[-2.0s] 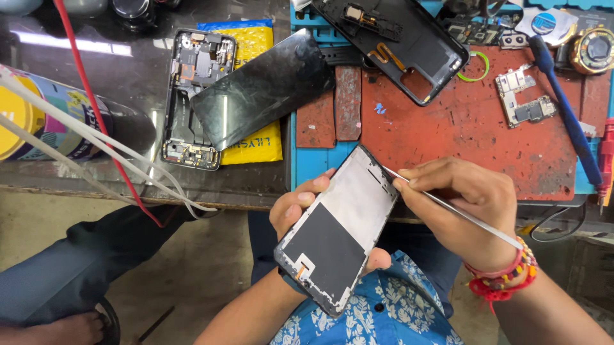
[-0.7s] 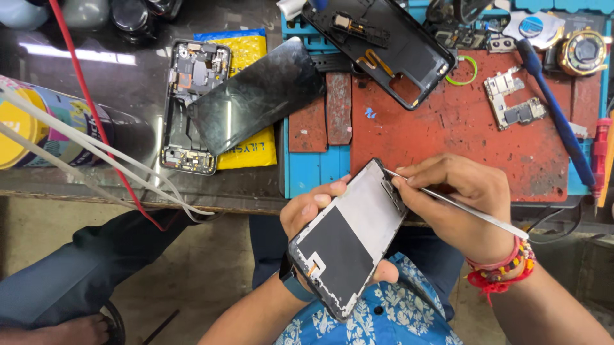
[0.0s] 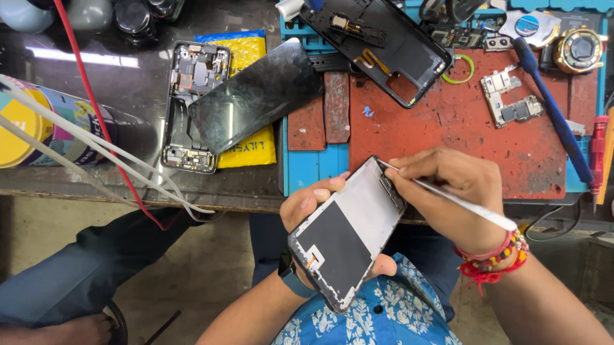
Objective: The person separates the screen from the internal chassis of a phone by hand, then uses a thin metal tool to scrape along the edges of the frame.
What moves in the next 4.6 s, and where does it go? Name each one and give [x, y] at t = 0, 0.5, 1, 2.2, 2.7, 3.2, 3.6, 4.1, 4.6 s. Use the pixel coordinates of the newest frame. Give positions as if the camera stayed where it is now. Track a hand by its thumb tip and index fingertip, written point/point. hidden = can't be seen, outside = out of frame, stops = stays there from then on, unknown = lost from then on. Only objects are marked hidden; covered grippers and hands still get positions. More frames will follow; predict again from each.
phone chassis with silver and black plate: [347, 234] [348, 233] [346, 233] [374, 255] [392, 260] [388, 257] [354, 236] [356, 240] [369, 233]
thin metal scraping tool: [447, 195] [449, 202] [452, 208] [437, 214] [432, 217] [498, 205] [501, 216] [498, 232] [510, 236]
left hand: [398, 277]/[312, 199] [397, 277]/[315, 198] [398, 277]/[313, 200] [418, 294]/[353, 259] [425, 298]/[387, 285] [423, 298]/[376, 273] [404, 279]/[314, 205] [403, 284]/[321, 214] [400, 237]/[379, 272]
right hand: [396, 177]/[405, 177] [398, 181]/[406, 181] [395, 183]/[403, 184] [396, 180]/[393, 168] [397, 183]/[396, 175] [448, 177]/[454, 185] [449, 197]/[460, 199] [445, 214]/[460, 217] [462, 213]/[475, 215]

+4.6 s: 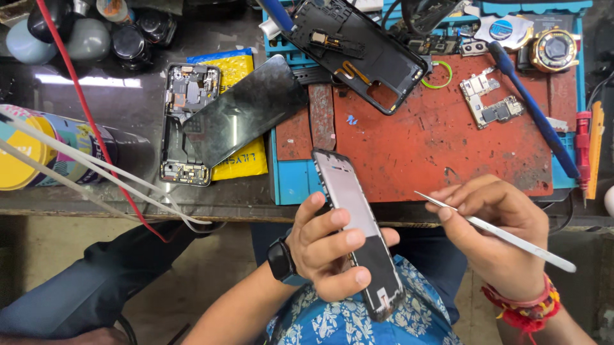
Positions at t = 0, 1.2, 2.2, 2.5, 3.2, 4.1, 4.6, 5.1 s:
phone chassis with silver and black plate: [357, 233] [368, 212] [374, 207] [385, 196] [384, 181] stops
thin metal scraping tool: [495, 231] [439, 262] [539, 239] [558, 220] [537, 210] [499, 223] [489, 224] [482, 231]
left hand: [389, 236]/[364, 269] [372, 237]/[388, 237] [399, 240]/[408, 220] [415, 227]/[423, 200] [420, 204]/[422, 174] [422, 208]/[428, 165] stops
right hand: [448, 211]/[461, 212] [424, 249]/[416, 231] [574, 233]/[516, 235] [541, 210]/[532, 212] [480, 181]/[500, 188] [459, 188]/[477, 198] [452, 186]/[467, 197] [450, 190]/[461, 201]

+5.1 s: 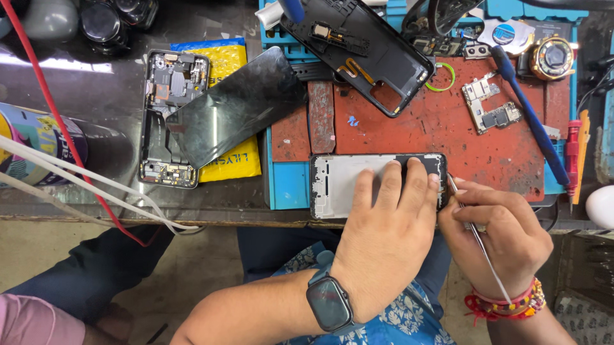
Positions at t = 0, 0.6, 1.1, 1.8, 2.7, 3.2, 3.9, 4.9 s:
thin metal scraping tool: [479, 240] [479, 218] [505, 221] [502, 215] [463, 201] [461, 174] [457, 135] [489, 151]
right hand: [447, 196]/[459, 209] [451, 184]/[463, 192] [460, 181]/[480, 192] [458, 176]/[478, 191] [455, 171]/[454, 158] [494, 158]/[494, 158] [446, 155]/[462, 158] [463, 163]/[471, 161]

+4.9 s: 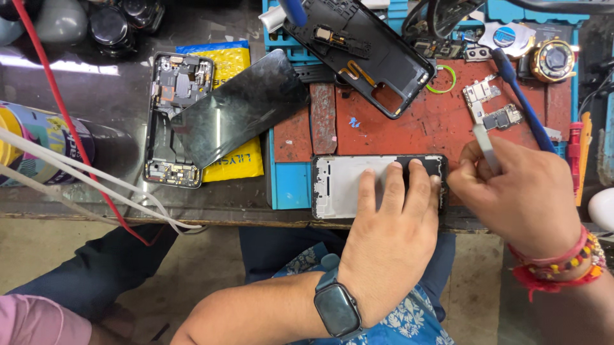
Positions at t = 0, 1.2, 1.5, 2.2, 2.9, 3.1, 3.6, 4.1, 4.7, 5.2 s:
thin metal scraping tool: [487, 153] [454, 127] [460, 129] [553, 182] [516, 223] [517, 226] [490, 235] [515, 256] [493, 272] [495, 270]
right hand: [462, 165]/[470, 163] [447, 160]/[466, 163] [450, 160]/[469, 165] [561, 161]/[519, 183] [465, 195]/[480, 202] [465, 194]/[480, 204] [451, 193]/[470, 202] [467, 216]/[488, 224] [454, 218]/[475, 238] [451, 217]/[471, 234]

